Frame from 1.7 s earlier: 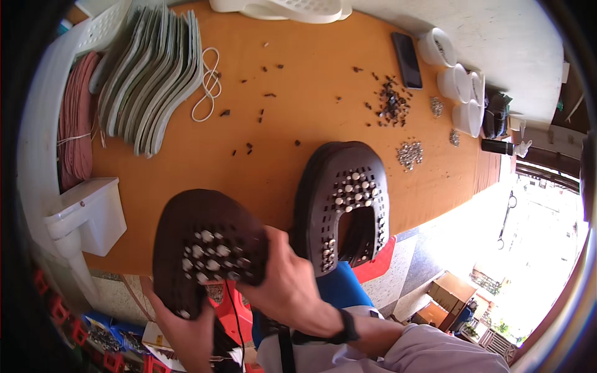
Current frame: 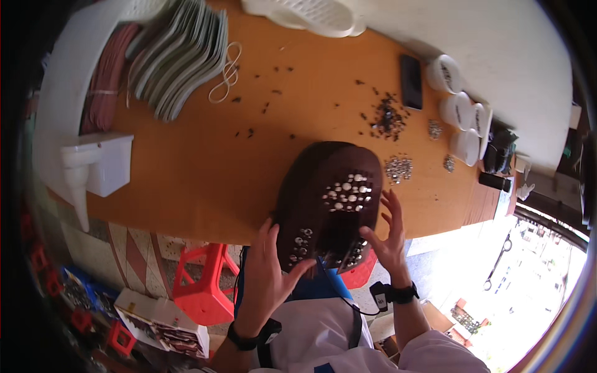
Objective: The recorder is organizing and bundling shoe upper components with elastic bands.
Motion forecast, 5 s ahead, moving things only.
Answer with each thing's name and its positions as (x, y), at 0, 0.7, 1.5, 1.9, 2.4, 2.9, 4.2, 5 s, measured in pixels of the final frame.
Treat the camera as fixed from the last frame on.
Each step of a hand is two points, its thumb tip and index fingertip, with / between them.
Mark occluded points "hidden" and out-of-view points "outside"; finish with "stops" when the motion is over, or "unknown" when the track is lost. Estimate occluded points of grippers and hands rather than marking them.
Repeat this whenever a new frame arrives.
brown studded shoe upper: (338, 203) (391, 204) (361, 243) (326, 204) (331, 203) (332, 191) (320, 194) (328, 193)
stack of brown shoe uppers: (326, 205) (326, 205) (326, 205) (326, 205) (326, 205) (326, 205) (329, 207) (347, 211)
left hand: (314, 264)/(276, 224) (390, 281)/(398, 263) (328, 241)/(319, 232) (290, 201)/(285, 199) (300, 193)/(285, 179) (319, 192)/(309, 162) (305, 218)/(285, 179) (316, 209)/(311, 178)
right hand: (359, 231)/(392, 192) (391, 237)/(402, 213) (397, 253)/(384, 236) (353, 214)/(350, 203) (361, 207)/(378, 183) (335, 198)/(359, 168) unknown

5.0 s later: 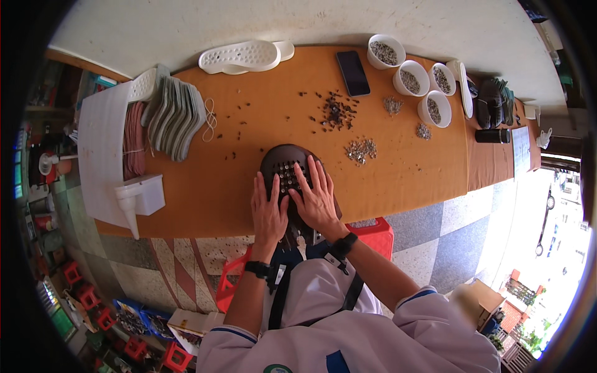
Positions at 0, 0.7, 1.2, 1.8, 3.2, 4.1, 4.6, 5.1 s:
brown studded shoe upper: (289, 184) (290, 189) (290, 193) (335, 214) (311, 230) (363, 292) (343, 276) (296, 193)
left hand: (285, 197)/(274, 176) (261, 217)/(250, 209) (268, 207)/(255, 209) (296, 216)/(290, 210) (287, 245)/(287, 232) (350, 316)/(350, 316) (325, 298)/(327, 299) (275, 204)/(280, 205)
right hand: (292, 192)/(297, 164) (326, 198)/(331, 188) (314, 198)/(324, 184) (357, 238)/(366, 226) (344, 240)/(348, 229) (385, 295)/(376, 294) (374, 274)/(363, 273) (328, 185)/(330, 185)

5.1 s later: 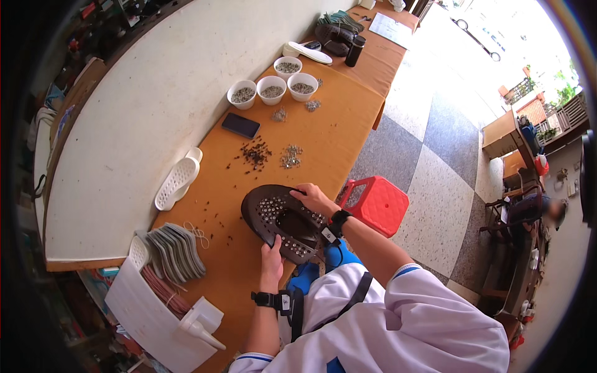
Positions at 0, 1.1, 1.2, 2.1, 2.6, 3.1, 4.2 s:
brown studded shoe upper: (283, 217) (317, 219) (315, 220) (296, 216) (306, 210) (283, 215) (278, 218)
left hand: (278, 236)/(283, 234) (307, 223)/(312, 218) (302, 226)/(303, 218) (291, 232)/(287, 234) (302, 231)/(301, 238) (287, 236)/(290, 239) (296, 238)/(267, 245)
right hand: (292, 193)/(296, 192) (320, 193)/(315, 203) (314, 195)/(312, 200) (304, 198)/(307, 190) (321, 197)/(321, 190) (297, 195)/(299, 193) (299, 223)/(289, 190)

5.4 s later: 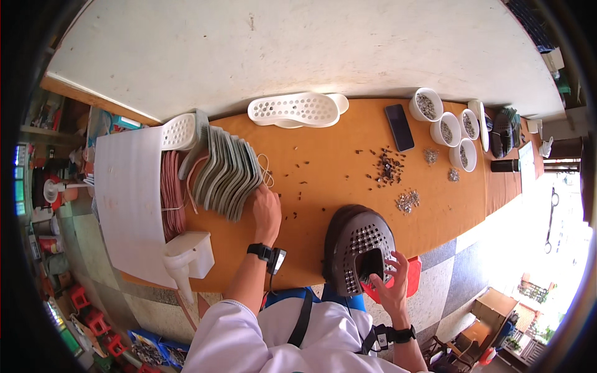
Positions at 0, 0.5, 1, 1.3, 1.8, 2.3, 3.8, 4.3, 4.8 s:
white elastic band: (267, 180) (282, 262) (357, 318) (382, 341) (426, 361) (452, 355) hidden (406, 319) (392, 309)
left hand: (273, 192)/(265, 190) (281, 276)/(278, 271) (332, 306)/(328, 302) (363, 323)/(366, 318) (407, 330)/(408, 334) (426, 357)/(413, 368) outside/(410, 366) (394, 326)/(388, 323) (386, 296)/(381, 300)
right hand: (369, 277)/(396, 252) (304, 289)/(303, 261) (377, 314)/(372, 316) (376, 336)/(370, 345) outside/(422, 366) (471, 333)/(465, 321) (453, 343)/(449, 335) (377, 321)/(384, 314) (369, 315)/(391, 299)

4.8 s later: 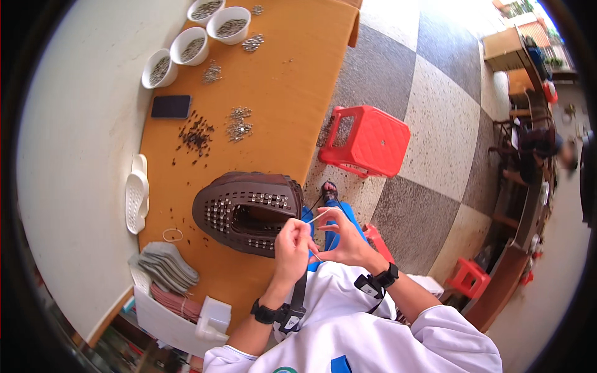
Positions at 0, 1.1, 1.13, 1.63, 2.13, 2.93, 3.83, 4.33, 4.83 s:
brown studded shoe upper: (237, 216) (238, 217) (237, 217) (256, 217) (244, 223) (240, 226) (237, 235) stops
stack of brown shoe uppers: (248, 211) (252, 207) (251, 206) (260, 211) (253, 215) (251, 216) (254, 224) stops
white elastic band: (316, 233) (284, 192) (284, 192) (285, 195) (281, 206) (279, 205) (276, 213) (281, 209) (278, 204)
left hand: (305, 223)/(307, 230) (262, 195)/(255, 198) (262, 196)/(255, 198) (269, 198)/(277, 177) (260, 215)/(264, 189) (260, 208)/(269, 190) (257, 210)/(277, 195) (259, 210)/(277, 197) (258, 215)/(277, 201)
right hand: (312, 254)/(318, 216) (286, 224)/(298, 186) (286, 223)/(298, 185) (290, 222)/(297, 189) (292, 226)/(297, 193) (280, 226)/(295, 196) (279, 237)/(292, 211) (294, 229)/(283, 201) (298, 202)/(278, 189)

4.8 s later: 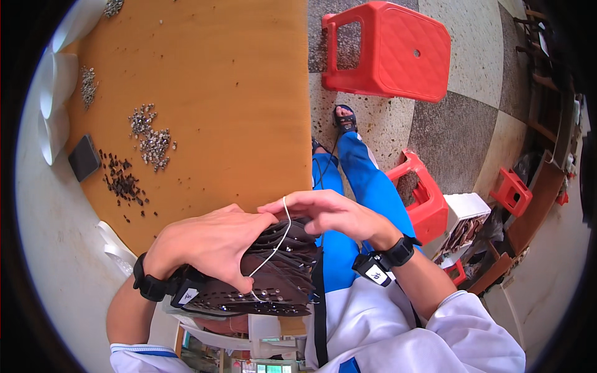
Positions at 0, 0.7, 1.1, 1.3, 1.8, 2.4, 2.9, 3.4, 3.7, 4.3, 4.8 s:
brown studded shoe upper: (243, 297) (246, 292) (242, 282) (240, 286) (248, 274) (244, 275) (238, 288) (241, 297) (241, 297) (241, 300) (234, 299)
stack of brown shoe uppers: (257, 267) (238, 247) (245, 250) (245, 254) (252, 238) (250, 237) (243, 252) stops
white elastic band: (278, 246) (279, 229) (283, 235) (283, 244) (296, 225) (293, 225) (292, 254) (330, 237) (325, 244) (202, 126) (202, 126)
left hand: (251, 286)/(276, 231) (285, 278)/(242, 245) (295, 264)/(286, 268) (305, 264)/(286, 266) (309, 237)/(299, 229) (280, 248)/(283, 218) (283, 247)/(279, 221) (336, 233)/(324, 228) (298, 296)/(300, 297) (262, 278)/(252, 274) (270, 271)/(252, 266)
right hand: (311, 234)/(270, 212) (288, 193)/(279, 198) (280, 187)/(292, 181) (273, 188)/(269, 184) (281, 171)/(266, 173) (282, 172)/(272, 174) (290, 211)/(242, 216) (341, 187)/(322, 190) (351, 214)/(340, 219) (220, 189)/(177, 177) (245, 275)/(191, 278)

